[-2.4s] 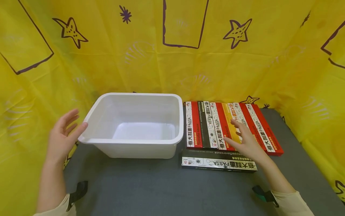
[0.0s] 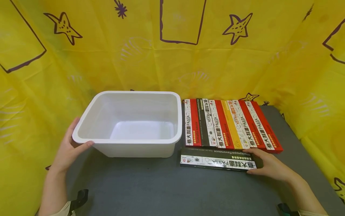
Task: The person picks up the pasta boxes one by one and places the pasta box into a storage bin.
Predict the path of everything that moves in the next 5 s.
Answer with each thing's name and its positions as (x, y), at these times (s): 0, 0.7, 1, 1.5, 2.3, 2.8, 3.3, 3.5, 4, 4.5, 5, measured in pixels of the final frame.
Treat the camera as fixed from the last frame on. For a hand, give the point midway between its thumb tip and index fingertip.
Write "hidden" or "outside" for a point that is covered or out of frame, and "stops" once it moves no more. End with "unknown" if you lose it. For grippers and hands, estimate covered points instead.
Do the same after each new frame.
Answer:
black pasta box: (218, 159) (220, 159) (219, 157) (223, 153) (231, 115) (205, 108) (178, 107) (170, 107) (162, 110) (160, 114) (157, 114)
right hand: (244, 163) (247, 162) (248, 157) (256, 152) (270, 119) (243, 108) (211, 102) (199, 101) (181, 102) (169, 104) (171, 104)

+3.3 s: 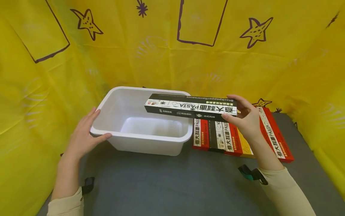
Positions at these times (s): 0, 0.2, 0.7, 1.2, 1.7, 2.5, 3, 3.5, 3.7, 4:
black pasta box: (191, 107) (182, 107) (175, 108) (172, 112) (169, 112) (166, 111) (159, 111) (152, 125) stops
right hand: (224, 105) (212, 103) (194, 103) (181, 103) (183, 103) (181, 102) (175, 101) (173, 101) (177, 99) (187, 98)

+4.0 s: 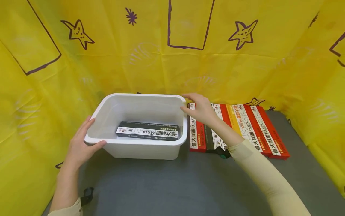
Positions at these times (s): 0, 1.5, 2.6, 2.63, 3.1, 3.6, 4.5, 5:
right hand: (180, 101) (251, 125) (277, 140) (277, 140) (277, 144) (278, 145) (281, 150) (283, 149)

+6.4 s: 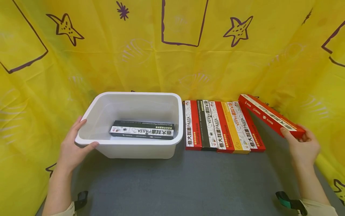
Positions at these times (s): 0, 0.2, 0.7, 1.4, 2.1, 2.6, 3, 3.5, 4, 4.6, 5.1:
red pasta box: (270, 115) (263, 112) (246, 107) (214, 101) (180, 110) (173, 114) (167, 117) (165, 119) (157, 119) (149, 119) (140, 128)
right hand: (290, 127) (285, 123) (273, 116) (248, 105) (210, 108) (198, 109) (188, 110) (179, 111) (175, 110) (168, 110) (172, 108)

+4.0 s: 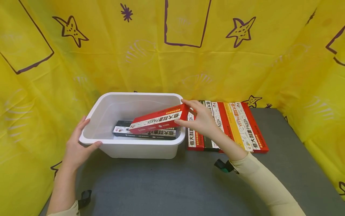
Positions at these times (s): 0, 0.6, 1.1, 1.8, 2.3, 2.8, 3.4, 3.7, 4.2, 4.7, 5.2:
red pasta box: (160, 119) (151, 119) (143, 128) stops
right hand: (177, 110) (170, 111) (174, 108) (195, 111) (213, 117) (224, 122) (237, 126) (245, 129) (253, 133) (256, 137) (258, 139)

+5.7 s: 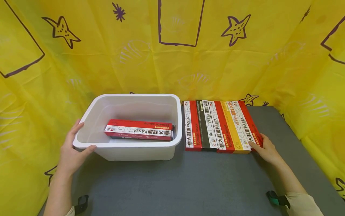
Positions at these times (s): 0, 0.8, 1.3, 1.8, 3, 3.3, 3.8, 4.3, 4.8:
red pasta box: (247, 124) (248, 124) (248, 124) (248, 124) (251, 124) (254, 123) (256, 120) (261, 113) (242, 108)
right hand: (255, 138) (255, 141) (256, 142) (257, 141) (259, 143) (266, 138) (271, 133) (280, 126) (267, 120)

